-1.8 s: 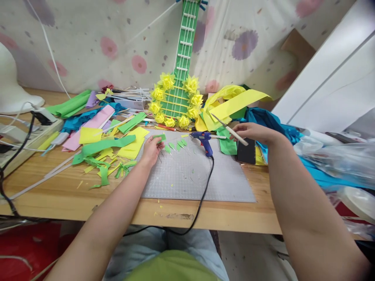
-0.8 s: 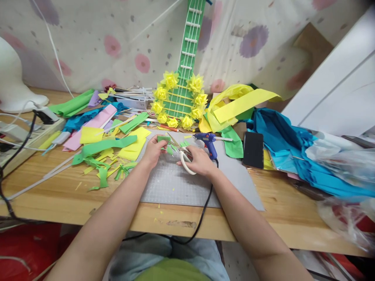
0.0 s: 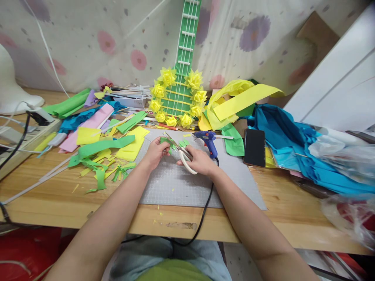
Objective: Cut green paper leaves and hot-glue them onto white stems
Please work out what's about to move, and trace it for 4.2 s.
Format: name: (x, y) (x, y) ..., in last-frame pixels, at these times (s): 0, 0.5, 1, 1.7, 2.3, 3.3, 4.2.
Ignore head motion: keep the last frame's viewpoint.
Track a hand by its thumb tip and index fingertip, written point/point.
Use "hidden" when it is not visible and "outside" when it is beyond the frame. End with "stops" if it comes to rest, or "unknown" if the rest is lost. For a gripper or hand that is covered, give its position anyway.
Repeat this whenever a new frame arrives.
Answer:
white-handled scissors: (181, 151) (183, 150) (185, 151) (189, 151) (188, 152) (186, 154) (191, 142)
small folded green paper piece: (165, 140) (167, 138) (166, 137) (166, 139) (167, 140) (164, 144) (178, 149)
left hand: (172, 145)/(168, 144) (170, 138)/(167, 140) (171, 139)/(167, 140) (172, 141)/(170, 141) (174, 144)/(170, 144) (169, 147)/(166, 148) (179, 153)/(180, 148)
right hand: (178, 162)/(185, 157) (181, 160)/(188, 157) (183, 159)/(191, 157) (187, 160)/(194, 157) (187, 160)/(194, 158) (185, 161)/(193, 159) (183, 151)/(186, 150)

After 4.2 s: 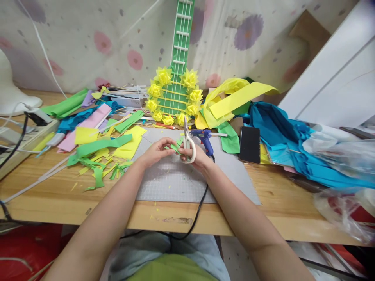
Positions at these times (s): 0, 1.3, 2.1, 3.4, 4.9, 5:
white-handled scissors: (186, 140) (183, 151) (185, 151) (187, 155) (184, 146) (184, 147)
small folded green paper piece: (174, 147) (166, 136) (167, 137) (166, 142) (160, 142) (159, 142)
left hand: (175, 151)/(176, 146) (168, 136)/(165, 138) (169, 137)/(166, 140) (169, 146)/(167, 147) (162, 139)/(158, 140) (160, 138)/(156, 140)
right hand: (178, 148)/(182, 148) (178, 157)/(184, 155) (182, 157)/(186, 156) (184, 163)/(191, 158) (179, 150)/(186, 152) (178, 150)/(185, 151)

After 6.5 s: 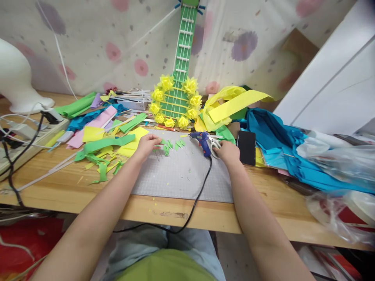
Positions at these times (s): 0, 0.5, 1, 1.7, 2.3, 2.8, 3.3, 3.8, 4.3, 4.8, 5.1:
small folded green paper piece: (163, 142) (174, 146) (176, 145) (180, 144) stops
green paper offcut: (166, 150) (166, 150) (166, 150) (168, 147) (170, 145) (172, 144) (167, 136) (131, 139) hidden hidden hidden
left hand: (163, 139)/(160, 140) (173, 144)/(170, 146) (175, 144)/(172, 145) (165, 145)/(166, 137) (166, 144)/(172, 145) (168, 143)/(173, 145) (166, 139)/(169, 139) (122, 153)/(127, 154) (133, 150)/(134, 150) (161, 142)/(163, 137) (167, 149)/(166, 139)
right hand: (214, 148)/(219, 147) (192, 150)/(195, 148) (177, 146)/(182, 141) (183, 147)/(186, 142) (182, 147)/(187, 143) (182, 147)/(187, 143) (183, 147)/(186, 143) (183, 148)/(186, 144) (181, 148)/(184, 143) (184, 147)/(187, 142) (182, 150)/(184, 145)

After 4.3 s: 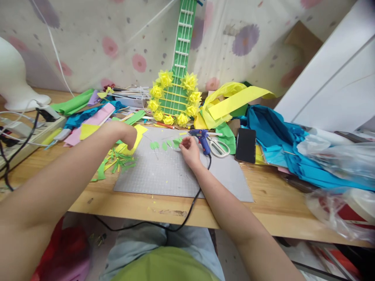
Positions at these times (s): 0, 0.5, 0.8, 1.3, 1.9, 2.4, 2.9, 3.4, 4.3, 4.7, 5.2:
small folded green paper piece: (178, 142) (179, 142) (179, 142) (183, 138) (184, 137) (184, 137) (184, 138) (182, 143) (177, 144) stops
left hand: (131, 148)/(132, 148) (160, 140)/(162, 135) (166, 147)/(165, 137) (174, 152)/(179, 147) (177, 155)/(182, 149) (177, 158)/(180, 155) (178, 151)/(180, 146) (174, 152)/(179, 146) (152, 136)/(156, 133) (160, 142)/(164, 138) (161, 141)/(165, 137)
right hand: (180, 145)/(183, 141) (183, 145)/(186, 140) (182, 148)/(183, 143) (186, 141)/(191, 137) (188, 140)/(193, 137) (188, 140)/(194, 137) (187, 140)/(193, 137) (185, 145)/(189, 140) (182, 144)/(181, 145) (183, 143)/(182, 141) (180, 142)/(182, 142)

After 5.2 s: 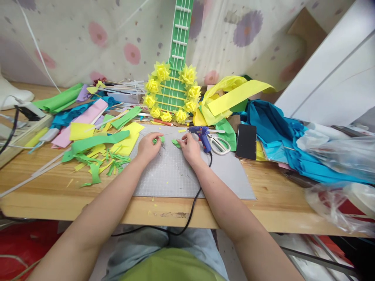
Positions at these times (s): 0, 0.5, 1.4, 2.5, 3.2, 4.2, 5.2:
blue hot glue gun: (202, 134) (202, 134) (202, 134) (208, 127) (187, 142) (184, 143) (201, 133)
green paper leaf: hidden hidden (173, 144) (161, 139) (161, 138) (162, 137) (145, 131)
left hand: (160, 140)/(164, 136) (157, 139)/(161, 136) (173, 145)/(167, 142) (163, 142)/(161, 136) (162, 139)/(159, 135) (163, 139)/(159, 135) (146, 131)/(142, 128)
right hand: (179, 140)/(182, 140) (181, 144)/(186, 141) (176, 146)/(179, 143) (201, 135)/(203, 133) (181, 147)/(182, 145) (179, 147)/(182, 144) (197, 140)/(205, 137)

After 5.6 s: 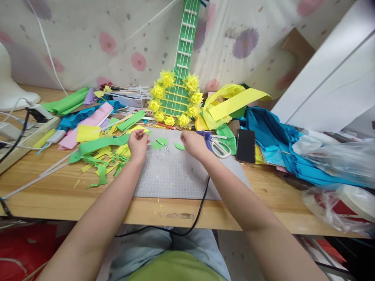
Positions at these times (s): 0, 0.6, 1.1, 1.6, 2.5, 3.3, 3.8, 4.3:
green paper leaf: (146, 131) (153, 136) (154, 139) (164, 142) (167, 144) stops
left hand: (148, 134)/(144, 131) (154, 136)/(149, 134) (157, 138)/(153, 135) (165, 144)/(162, 140) (169, 145)/(165, 142) (170, 144)/(168, 143) stops
right hand: (185, 140)/(183, 140) (174, 139)/(171, 138) (173, 139)/(172, 136) (182, 145)/(179, 146) (181, 146)/(179, 148) stops

